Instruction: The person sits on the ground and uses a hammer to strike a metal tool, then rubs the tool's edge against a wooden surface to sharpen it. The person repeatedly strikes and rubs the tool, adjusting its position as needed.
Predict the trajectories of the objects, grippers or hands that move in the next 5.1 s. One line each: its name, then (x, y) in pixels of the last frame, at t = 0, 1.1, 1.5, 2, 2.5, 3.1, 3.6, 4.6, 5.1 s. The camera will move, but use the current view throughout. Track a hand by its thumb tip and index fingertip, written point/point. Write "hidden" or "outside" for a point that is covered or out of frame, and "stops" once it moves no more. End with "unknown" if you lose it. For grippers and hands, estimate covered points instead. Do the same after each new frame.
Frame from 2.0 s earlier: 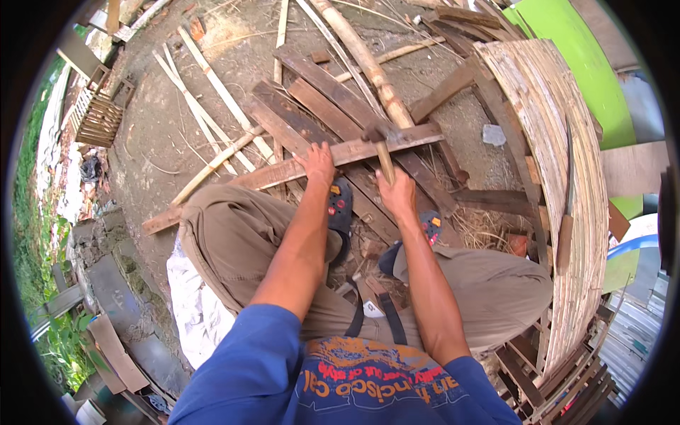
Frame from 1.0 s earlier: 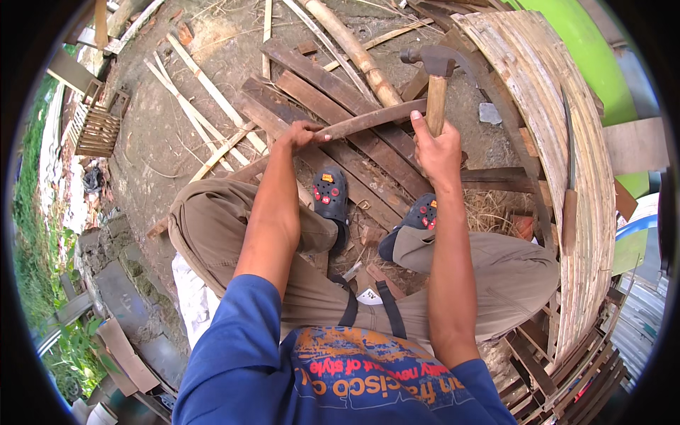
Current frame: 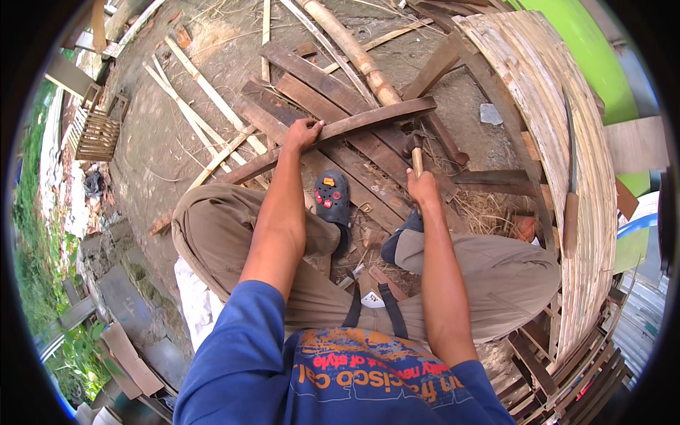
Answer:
claw hammer with wooden handle: (416, 157) (421, 171) (421, 161) (393, 147) (400, 127) (413, 128) (411, 123) stops
long brown wooden plank: (292, 147) (313, 158) (316, 155) (317, 155) stops
left hand: (324, 122)/(317, 124) (358, 157)/(334, 136) (363, 147)/(350, 134) (357, 125)/(336, 121) (384, 123)/(365, 129) (407, 121)/(378, 119) (397, 121)/(372, 129) (386, 121)/(377, 131) (383, 122)/(376, 131)
right hand: (408, 168)/(417, 183) (413, 166)/(411, 172) (409, 167)/(412, 168) (389, 166)/(388, 158) (413, 139)/(411, 127) (422, 132)/(429, 132) (416, 129)/(428, 122) (449, 85)/(447, 94) (438, 88)/(433, 99)

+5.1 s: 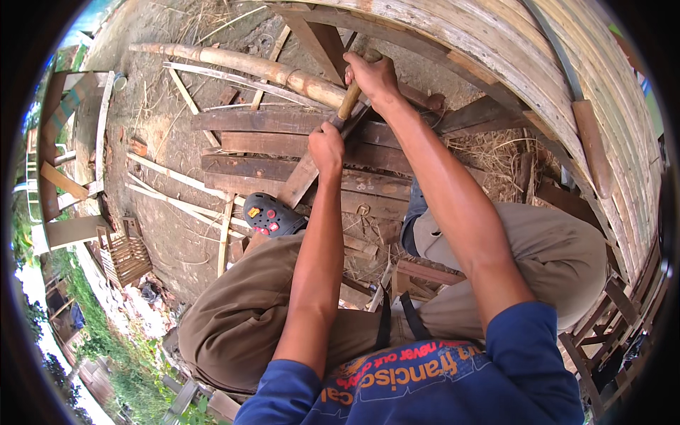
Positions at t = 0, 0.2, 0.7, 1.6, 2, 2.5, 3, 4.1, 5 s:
claw hammer with wooden handle: (350, 101) (349, 105) (317, 100) (346, 111) (304, 136) (321, 136) (336, 136) (363, 110) (386, 126)
left hand: (325, 123)/(329, 132) (325, 123)/(325, 130) (332, 85)/(349, 100) (346, 75)/(355, 87) (320, 121)/(323, 123) (404, 62)/(402, 63) (298, 132)/(320, 128) (360, 133)/(350, 147) (338, 142)/(310, 139)
right hand: (346, 56)/(349, 71) (347, 57)/(348, 75) (294, 102)/(303, 112) (349, 52)/(350, 68) (284, 136)/(292, 146) (380, 40)/(388, 38) (376, 83)/(387, 90) (364, 82)/(379, 98) (368, 126)/(380, 120)

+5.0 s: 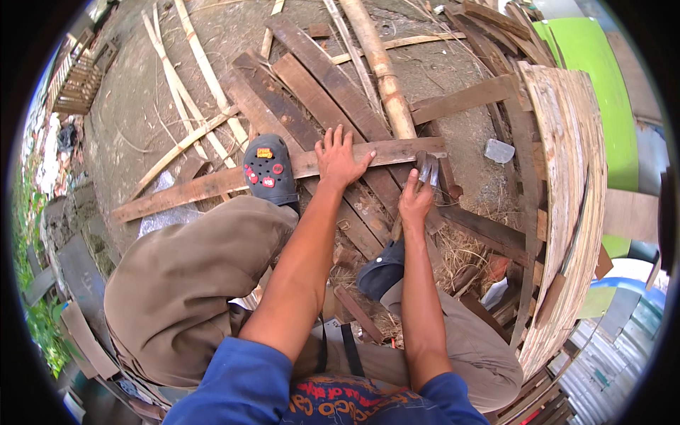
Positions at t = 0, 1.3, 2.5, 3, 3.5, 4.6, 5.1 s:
claw hammer with wooden handle: (422, 181) (426, 164) (436, 173) (437, 164) (484, 223) (365, 206) (374, 188)
machete with wooden handle: (574, 234) (574, 234) (574, 234) (574, 234) (574, 234) (565, 253) (566, 238)
left hand: (372, 156)/(348, 131) (374, 161)/(351, 133) (372, 162)/(352, 138) (370, 105)/(374, 110) (538, 145)/(508, 164) (359, 202)/(354, 192) (361, 189)/(356, 181)
right hand: (415, 170)/(418, 170) (417, 159)/(418, 166) (425, 161)/(427, 160) (410, 155)/(407, 163) (462, 181)/(468, 176) (555, 262)/(559, 272) (514, 244)/(512, 236)

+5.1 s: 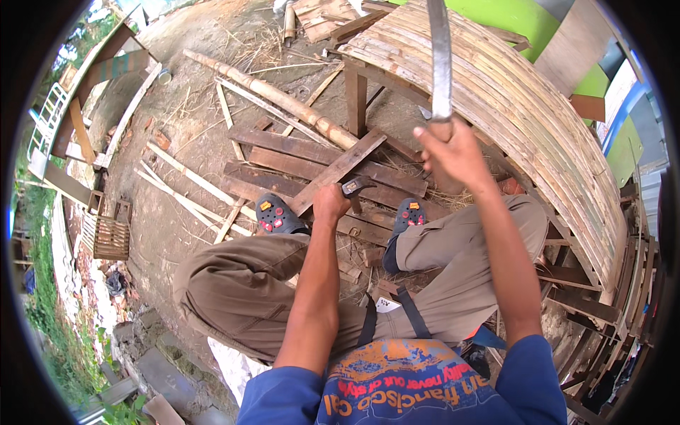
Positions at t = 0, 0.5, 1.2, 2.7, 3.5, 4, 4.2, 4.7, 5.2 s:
claw hammer with wooden handle: (354, 191) (351, 190) (355, 192) (338, 192) (322, 208) (328, 223) (331, 219) (417, 239) hidden
machete with wooden handle: (441, 90) (362, 154) (361, 167) (388, 167) (380, 168) (378, 167) (379, 170) hidden hidden
left hand: (345, 197)/(340, 195) (345, 197)/(340, 195) (349, 201)/(344, 197) (337, 207)/(330, 207) (318, 209)/(309, 215) (334, 208)/(326, 218) (338, 208)/(325, 213) (331, 99)/(340, 94) (449, 193)/(445, 184)
right hand: (415, 129)/(426, 131) (366, 198)/(380, 189) (377, 205)/(388, 197) (390, 200)/(403, 195) (380, 199)/(393, 186) (374, 202)/(384, 190) (370, 202)/(382, 191) (402, 124)/(400, 118) (442, 239)/(444, 238)

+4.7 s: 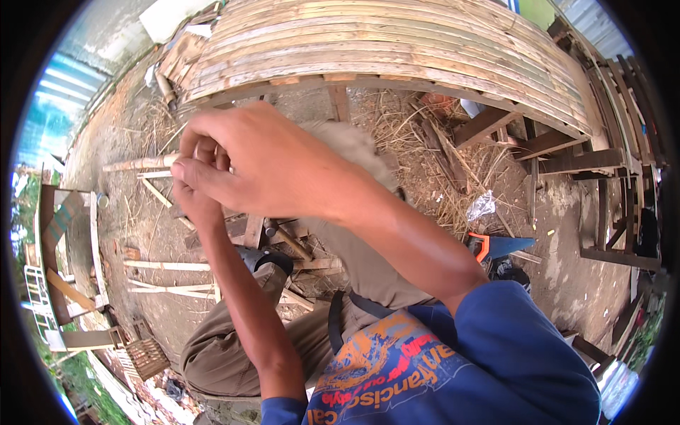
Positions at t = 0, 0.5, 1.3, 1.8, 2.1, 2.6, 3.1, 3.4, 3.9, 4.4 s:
left hand: (186, 158)/(195, 145) (336, 156)/(329, 149) (327, 158)/(312, 151) (319, 167)/(301, 161) (315, 169)/(298, 161) (310, 172)/(293, 165) (303, 171)/(289, 165) (291, 178)/(277, 175) (299, 172)/(282, 169) (249, 168)/(245, 168)
right hand: (187, 168)/(202, 152) (389, 189)/(392, 186) (380, 133)/(378, 129) (384, 137)/(381, 132) (390, 138)/(388, 132) (391, 124)/(390, 124) (399, 147)/(397, 145) (380, 134)/(381, 131) (361, 138)/(367, 137) (374, 125)/(372, 126)

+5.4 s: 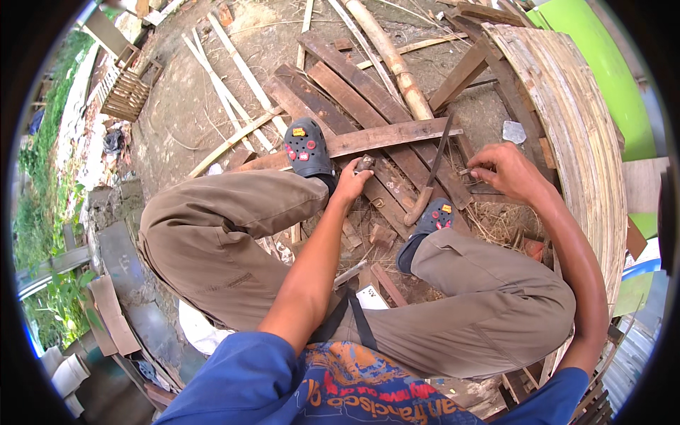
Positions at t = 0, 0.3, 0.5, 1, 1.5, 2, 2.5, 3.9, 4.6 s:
claw hammer with wooden handle: (363, 166) (370, 193) (393, 196) (415, 184) (393, 177) (395, 181) hidden (400, 175) (396, 179)
small wood chip: (464, 172) (471, 176) (467, 193) (440, 237) (465, 233) (470, 228) (476, 222) (428, 169) (416, 160)
left hand: (372, 173)/(366, 160) (374, 205)/(375, 183) (390, 211)/(397, 181) (409, 196)/(416, 181) (396, 153)/(398, 172) (395, 173)/(394, 178) (370, 185)/(373, 178) (427, 209)/(408, 140) (423, 190)/(405, 153)
right hand: (475, 172)/(473, 163) (479, 178)/(477, 175) (474, 196)/(474, 193) (441, 235)/(446, 234) (463, 236)/(463, 236) (463, 221)/(469, 231) (476, 227)/(475, 226) (445, 174)/(448, 165) (426, 161)/(435, 164)

